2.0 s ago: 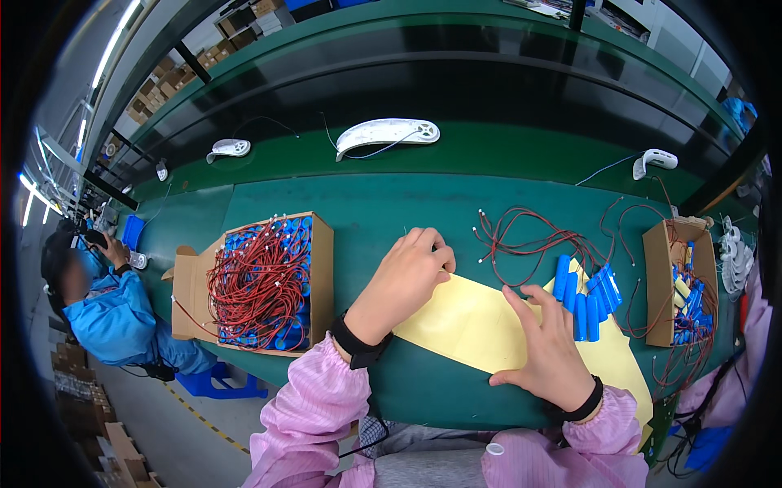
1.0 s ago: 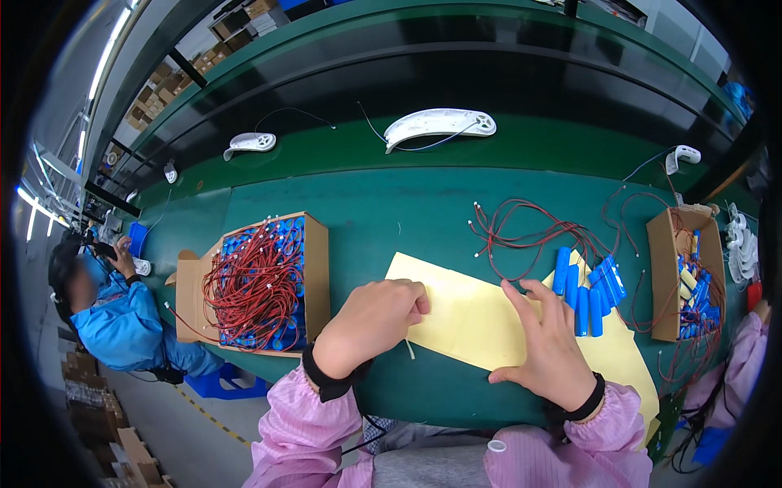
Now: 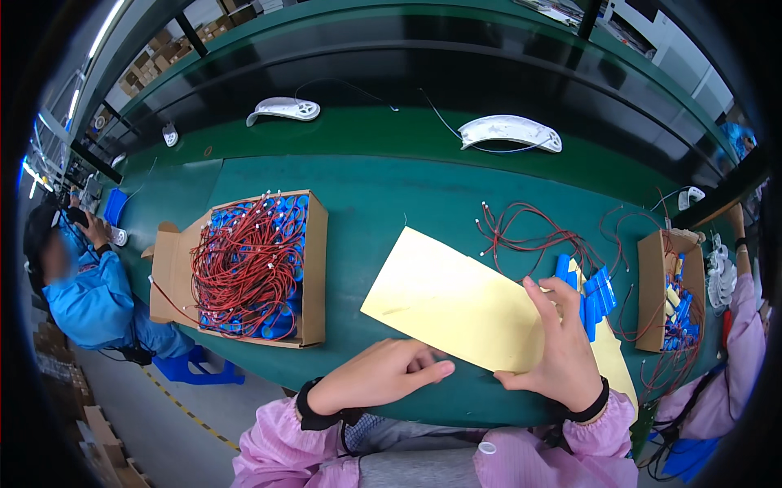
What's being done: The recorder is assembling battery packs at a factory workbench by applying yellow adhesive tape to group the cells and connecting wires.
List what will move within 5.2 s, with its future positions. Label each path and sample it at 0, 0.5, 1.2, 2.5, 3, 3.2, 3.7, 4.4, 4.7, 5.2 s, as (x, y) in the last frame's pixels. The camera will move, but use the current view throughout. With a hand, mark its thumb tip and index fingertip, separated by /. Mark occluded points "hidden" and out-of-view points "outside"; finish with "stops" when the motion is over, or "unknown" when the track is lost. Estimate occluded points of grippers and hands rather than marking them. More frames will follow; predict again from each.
yellow tape backing sheet: (458, 301) (460, 283) (460, 284) (445, 303) stops
blue battery with red wire: hidden hidden hidden (598, 312) (459, 285) (466, 298) (464, 298) (500, 314) (504, 326) (508, 349)
small yellow tape piece: hidden hidden (498, 328) (660, 268) (515, 289) (493, 298) (480, 303) hidden hidden hidden
left hand: (443, 369)/(438, 371) (472, 353)/(471, 371) (472, 347)/(462, 368) (493, 346)/(479, 352) (463, 300)/(472, 274) (468, 311)/(473, 280) (468, 318)/(469, 285) (488, 336)/(498, 301) (497, 340)/(488, 325) (497, 360)/(517, 335)
right hand: (504, 374)/(527, 283) (513, 364)/(497, 325) (519, 356)/(505, 346) (585, 331)/(653, 275) (503, 303)/(511, 295) (493, 303)/(492, 305) (481, 311)/(482, 310) (507, 303)/(504, 287) (526, 306)/(512, 298) (559, 342)/(532, 336)

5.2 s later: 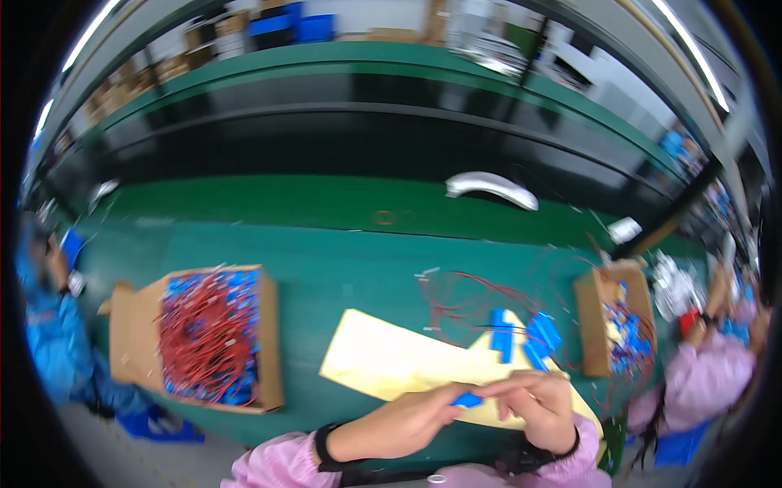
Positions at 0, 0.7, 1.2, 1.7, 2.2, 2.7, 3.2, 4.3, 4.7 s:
yellow tape backing sheet: (415, 366) (415, 366) (423, 371) (430, 374) (393, 347) stops
blue battery with red wire: (507, 343) (507, 343) (507, 343) (507, 343) (507, 343) (507, 343) (477, 343) (426, 365) (432, 370)
yellow adhesive tape strip: hidden hidden (432, 373) (497, 353) (497, 366) (534, 360) (563, 391) (475, 395) (475, 393)
left hand: (458, 411)/(473, 387) (411, 373)/(418, 351) (422, 398)/(430, 334) (429, 396)/(424, 328) (436, 390)/(431, 338) (440, 387)/(440, 361) (452, 385)/(460, 357) (421, 359)/(443, 357) (436, 378)/(437, 365)
right hand: (512, 389)/(487, 387) (606, 317)/(622, 307) (447, 388)/(445, 374) (500, 360)/(526, 324) (496, 371)/(509, 354) (522, 364)/(512, 354) (492, 387)/(484, 355) (482, 381)/(483, 375) (477, 382)/(475, 380)

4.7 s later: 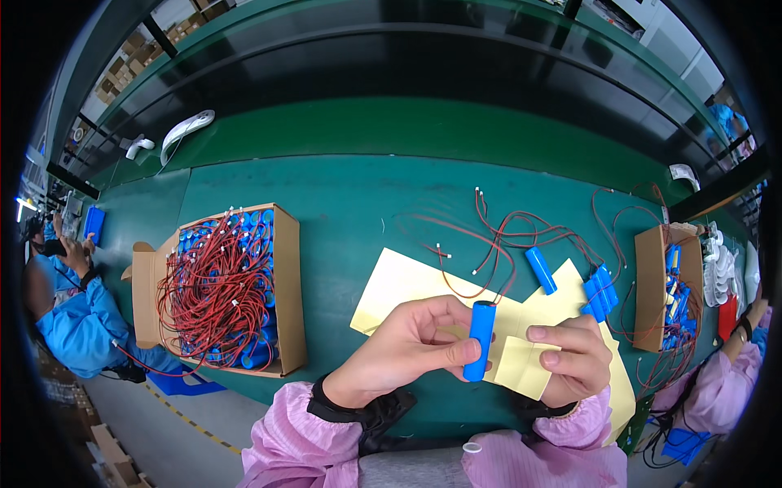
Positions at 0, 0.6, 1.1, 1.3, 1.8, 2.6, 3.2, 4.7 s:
blue battery with red wire: (479, 340) (483, 355) (493, 342) (481, 334) (478, 302) (588, 367) hidden hidden
blue battery with red wire: (541, 270) (541, 270) (541, 270) (541, 270) (541, 270) (541, 270) (541, 270) (459, 302)
yellow adhesive tape strip: (524, 367) (513, 368) (510, 356) (526, 353) (571, 386) (713, 398) hidden (509, 334)
left hand: (481, 345)/(484, 325) (480, 365)/(480, 345) (487, 359)/(499, 329) (481, 336)/(494, 311) (478, 315)/(482, 300) (514, 400)/(542, 354) (501, 368)/(517, 352) (453, 296)/(477, 295)
right hand: (526, 350)/(529, 354) (516, 348)/(518, 356) (519, 346)/(512, 348) (540, 342)/(534, 339) (534, 377)/(534, 315) (705, 402)/(653, 394) (625, 322)/(638, 303) (489, 355)/(484, 333)

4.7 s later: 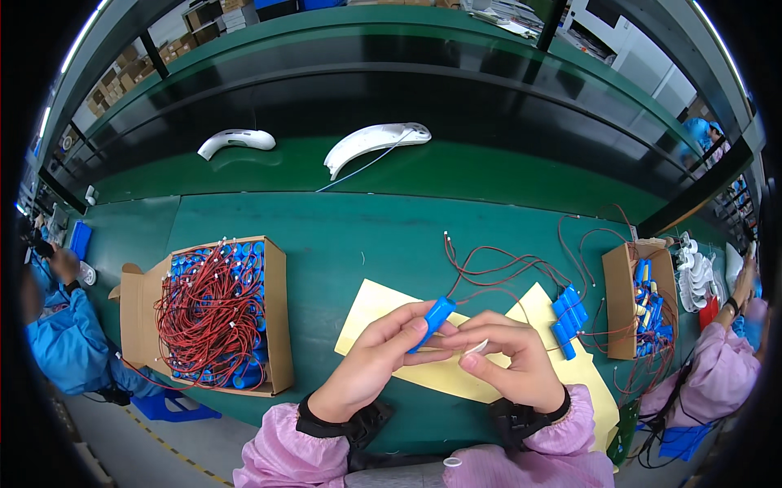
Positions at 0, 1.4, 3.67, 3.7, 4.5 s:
blue battery with red wire: (430, 323) (433, 351) (434, 346) (434, 346) (445, 351)
yellow adhesive tape strip: (477, 349) (459, 356) (453, 352) (453, 352) hidden
left hand: (424, 318)/(446, 317) (426, 322)/(456, 328) (429, 318)/(456, 318) (429, 319)/(455, 318) (448, 336)/(472, 333)
right hand: (459, 369)/(453, 349) (459, 371)/(477, 325) (449, 362)/(474, 329) (449, 362)/(475, 329) (456, 355)/(498, 290)

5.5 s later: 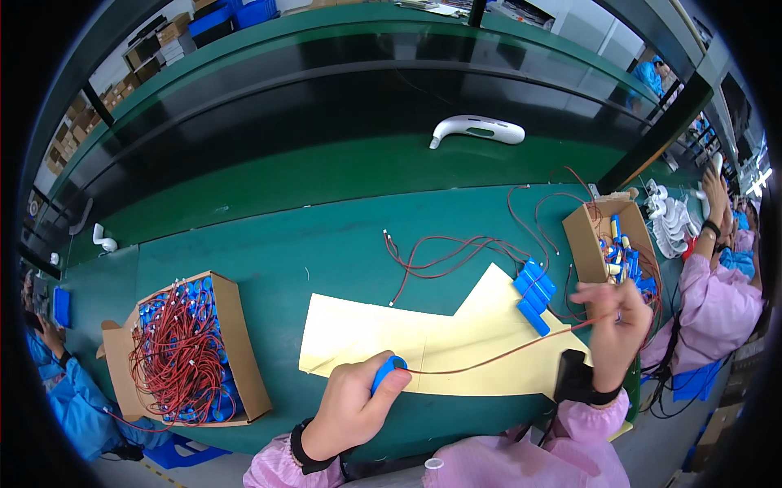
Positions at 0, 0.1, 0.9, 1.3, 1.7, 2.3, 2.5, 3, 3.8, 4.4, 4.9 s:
yellow tape backing sheet: (409, 344) (409, 344) (409, 344) (409, 344) (409, 344) (409, 344) (409, 344) (409, 344) (400, 346) (407, 347) (365, 341)
blue battery with red wire: (387, 373) (397, 378) (388, 365) (374, 358) (360, 355) (441, 400) (571, 303) hidden hidden hidden hidden
yellow adhesive tape strip: hidden hidden hidden hidden hidden hidden hidden (399, 363) (417, 330) (541, 225) (560, 238)
left hand: (409, 374)/(395, 382) (425, 381)/(408, 384) (401, 364)/(391, 380) (368, 362)/(377, 381) (371, 355)/(379, 367) (447, 417)/(431, 393) (432, 392)/(425, 370) (397, 365)/(383, 317) (391, 372)/(376, 309) (387, 373)/(372, 309) (396, 366)/(377, 308)
right hand: (595, 287)/(597, 309) (628, 279)/(616, 303) (569, 295)/(572, 278) (560, 298)/(557, 285) (564, 301)/(564, 276) (475, 408)/(477, 393) (627, 286)/(620, 294) (544, 281)/(550, 255) (430, 326)/(420, 328) (527, 311)/(553, 230) (527, 324)/(560, 253)

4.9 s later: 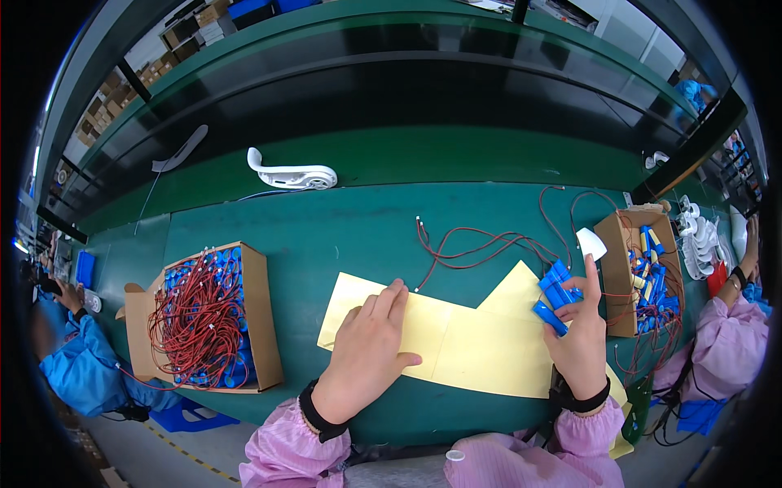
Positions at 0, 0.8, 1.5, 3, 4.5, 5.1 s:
blue battery with red wire: (550, 318) (417, 316) (424, 325) (450, 343) (610, 292) hidden
yellow adhesive tape strip: (591, 243) (482, 279) (455, 311) (477, 285) (693, 199) (553, 252)
left hand: (415, 354)/(403, 294) (408, 321)/(429, 300) (423, 334)/(419, 293) (451, 358)/(438, 340) (459, 390)/(463, 366) (452, 383)/(454, 365)
right hand: (550, 327)/(590, 258) (467, 316)/(509, 277) (450, 314)/(469, 307) (459, 341)/(493, 294) (658, 268)/(695, 220) (556, 312)/(574, 253)

